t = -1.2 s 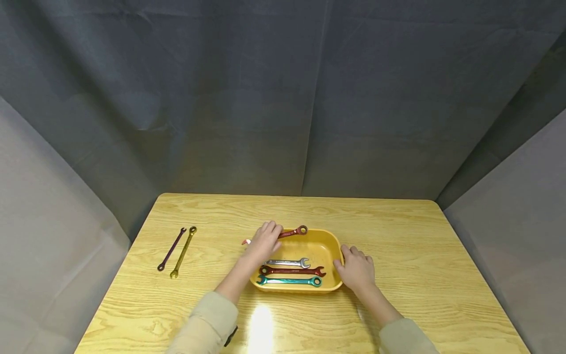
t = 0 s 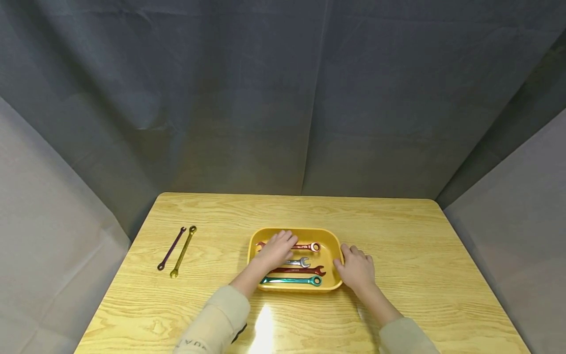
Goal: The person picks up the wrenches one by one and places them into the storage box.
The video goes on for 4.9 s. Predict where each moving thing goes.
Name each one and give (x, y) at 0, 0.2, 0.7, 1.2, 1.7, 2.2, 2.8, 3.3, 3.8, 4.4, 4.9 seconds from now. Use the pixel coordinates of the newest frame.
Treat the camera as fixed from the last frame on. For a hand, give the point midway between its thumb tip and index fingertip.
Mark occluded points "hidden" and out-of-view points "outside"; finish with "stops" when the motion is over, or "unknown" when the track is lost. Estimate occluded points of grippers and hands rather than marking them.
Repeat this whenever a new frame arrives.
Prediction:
left hand: (303, 244) (304, 246) (306, 248) (307, 250) (306, 250) (306, 253) (306, 254) (309, 252) (310, 251) (302, 245) (291, 239)

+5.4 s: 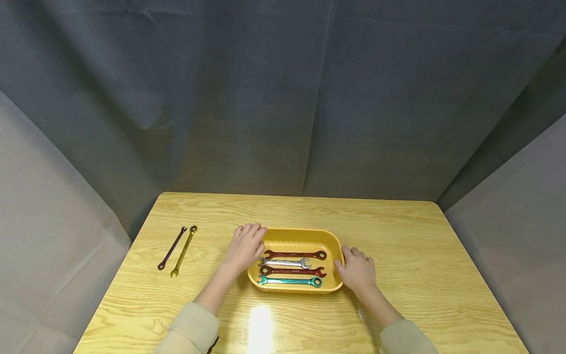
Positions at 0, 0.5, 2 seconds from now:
left hand: (274, 234) (257, 234) (213, 241)

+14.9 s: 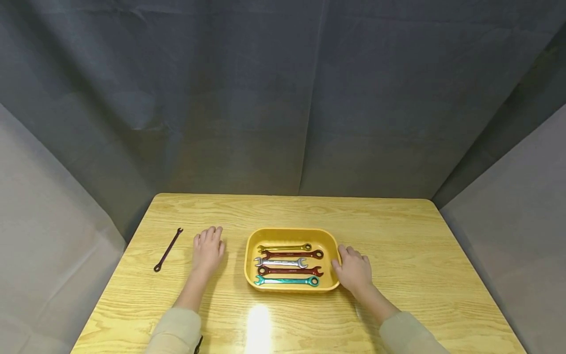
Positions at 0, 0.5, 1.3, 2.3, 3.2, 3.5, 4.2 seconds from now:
left hand: (232, 234) (214, 235) (195, 235) (182, 243) stops

